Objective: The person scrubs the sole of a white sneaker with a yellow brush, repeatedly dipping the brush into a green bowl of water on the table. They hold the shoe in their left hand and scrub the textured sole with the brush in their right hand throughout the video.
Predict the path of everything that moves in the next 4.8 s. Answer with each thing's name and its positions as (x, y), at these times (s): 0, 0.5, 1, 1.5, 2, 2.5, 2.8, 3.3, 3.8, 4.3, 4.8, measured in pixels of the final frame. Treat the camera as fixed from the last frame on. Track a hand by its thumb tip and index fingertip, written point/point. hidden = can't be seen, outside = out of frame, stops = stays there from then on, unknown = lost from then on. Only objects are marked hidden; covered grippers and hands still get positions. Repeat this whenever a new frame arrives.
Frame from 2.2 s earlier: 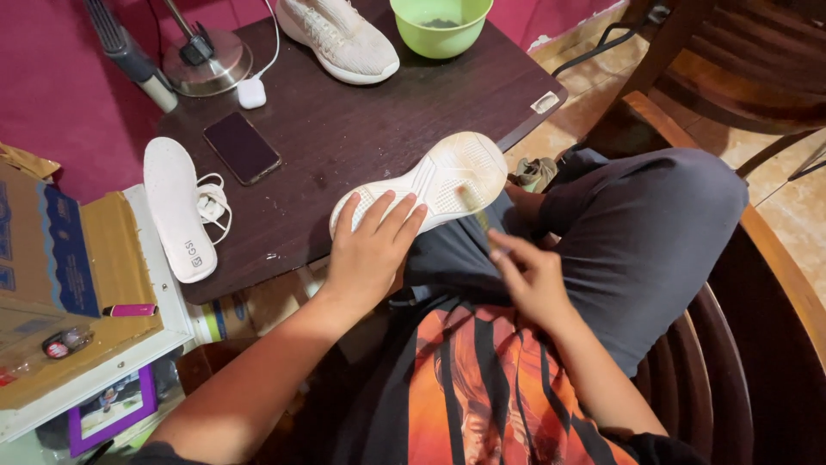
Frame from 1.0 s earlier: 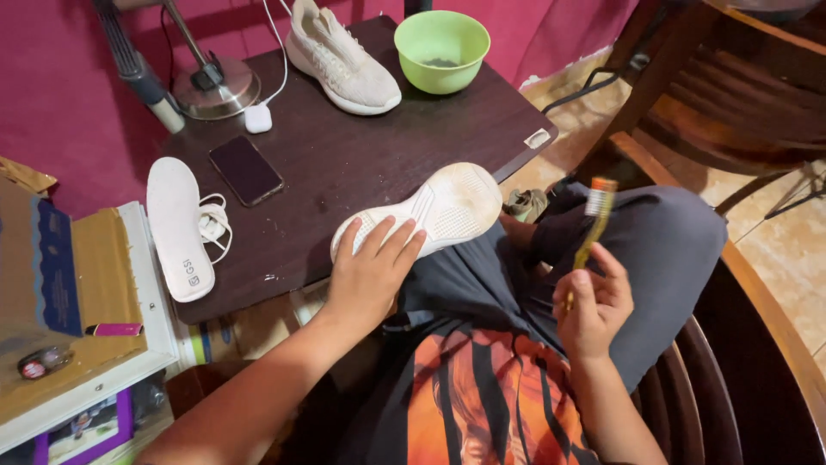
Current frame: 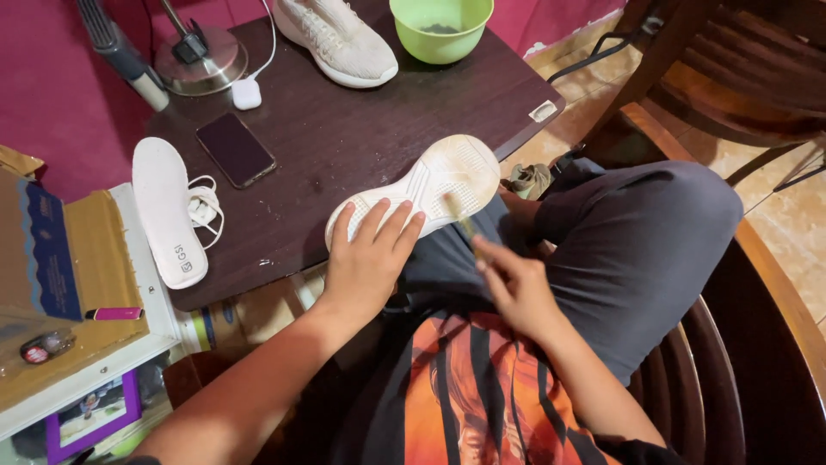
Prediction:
yellow toothbrush: (466, 227) (482, 213) (487, 225) (465, 212) (431, 217) (439, 194) (445, 214) (512, 200) (428, 177) (449, 213) (451, 218)
right hand: (485, 260)/(477, 233) (491, 253)/(485, 227) (498, 263)/(493, 235) (479, 248)/(470, 226) (458, 244)/(450, 225) (463, 223)/(454, 203) (473, 242)/(458, 216) (502, 243)/(511, 212) (449, 212)/(443, 192) (470, 242)/(461, 221) (474, 249)/(465, 228)

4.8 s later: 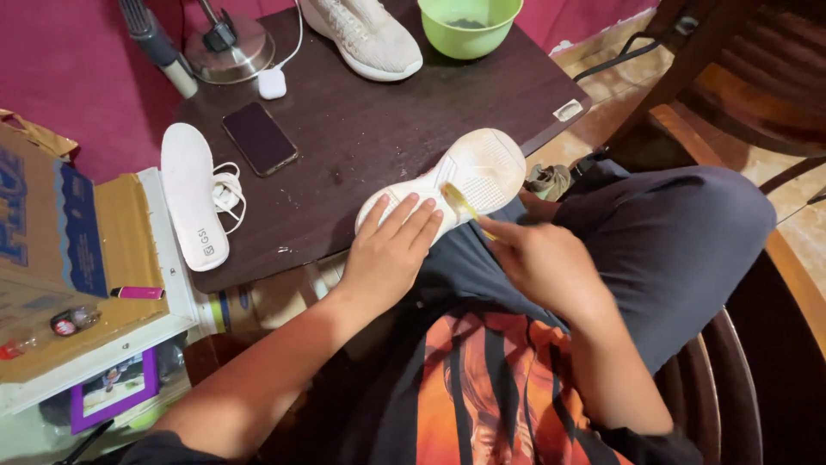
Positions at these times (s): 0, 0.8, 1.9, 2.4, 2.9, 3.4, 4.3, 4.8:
yellow toothbrush: (470, 212) (467, 222) (476, 231) (475, 233) (455, 195) (451, 179) (459, 183) (467, 197)
right hand: (492, 243)/(483, 222) (494, 256)/(479, 231) (501, 263)/(488, 241) (500, 266)/(488, 246) (480, 236)/(470, 214) (472, 221)/(464, 198) (482, 222)/(473, 201) (492, 229)/(483, 208)

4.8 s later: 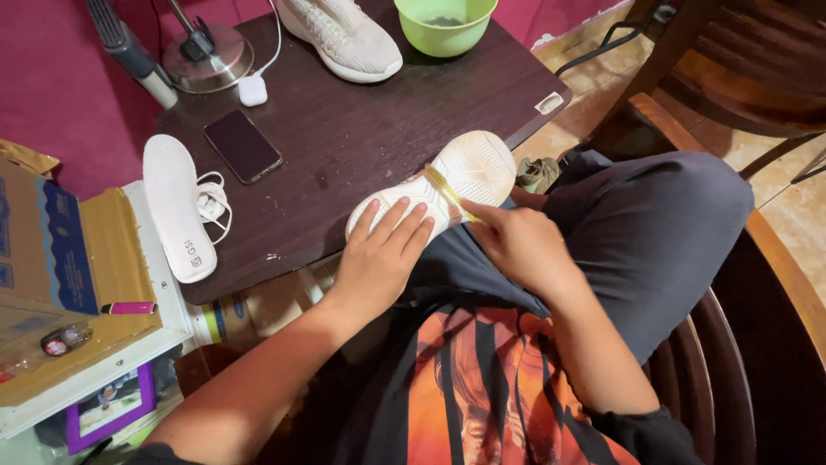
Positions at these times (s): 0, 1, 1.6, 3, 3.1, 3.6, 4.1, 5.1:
yellow toothbrush: (453, 198) (497, 224) (494, 193) (495, 218) (504, 211) (529, 221) (591, 309) (515, 199)
right hand: (479, 228)/(469, 207) (512, 256)/(503, 229) (497, 234)/(486, 212) (512, 257)/(504, 232) (514, 247)/(506, 219) (525, 267)/(524, 243) (552, 346)/(536, 356) (526, 245)/(507, 217)

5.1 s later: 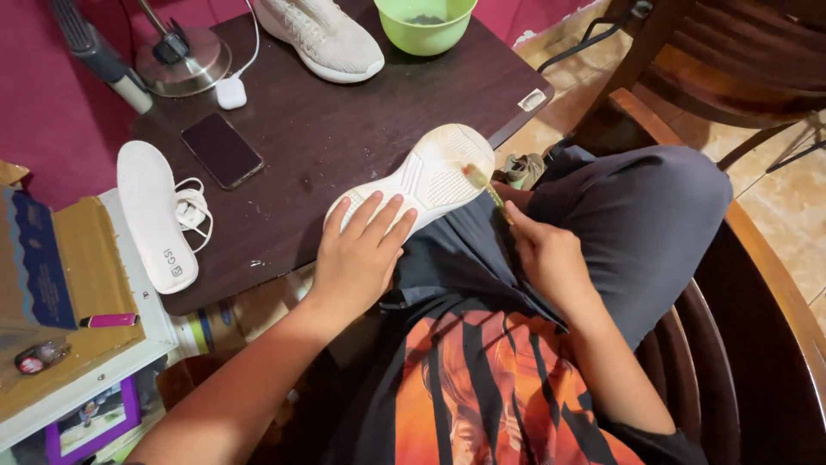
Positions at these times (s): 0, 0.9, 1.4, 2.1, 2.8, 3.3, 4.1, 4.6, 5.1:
yellow toothbrush: (497, 199) (490, 204) (469, 220) (490, 201) (476, 217) (481, 212) (468, 219) (482, 208) (496, 198)
right hand: (510, 244)/(490, 217) (508, 239)/(498, 211) (504, 253)/(485, 224) (509, 249)/(491, 218) (505, 253)/(486, 225) (507, 252)/(492, 220) (493, 255)/(482, 223) (499, 250)/(489, 220) (505, 244)/(497, 214)

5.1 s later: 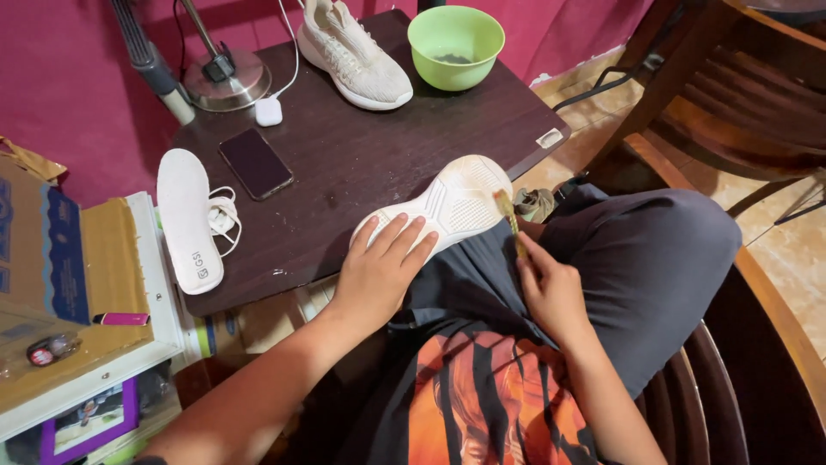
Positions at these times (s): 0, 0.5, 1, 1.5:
yellow toothbrush: (514, 226) (507, 229) (507, 207) (483, 203)
left hand: (411, 262)/(435, 235) (411, 264)/(435, 236) (411, 264)/(435, 235) (396, 275)/(432, 236)
right hand: (520, 271)/(514, 241) (517, 276)/(508, 245) (516, 255)/(504, 225) (497, 241)/(480, 225)

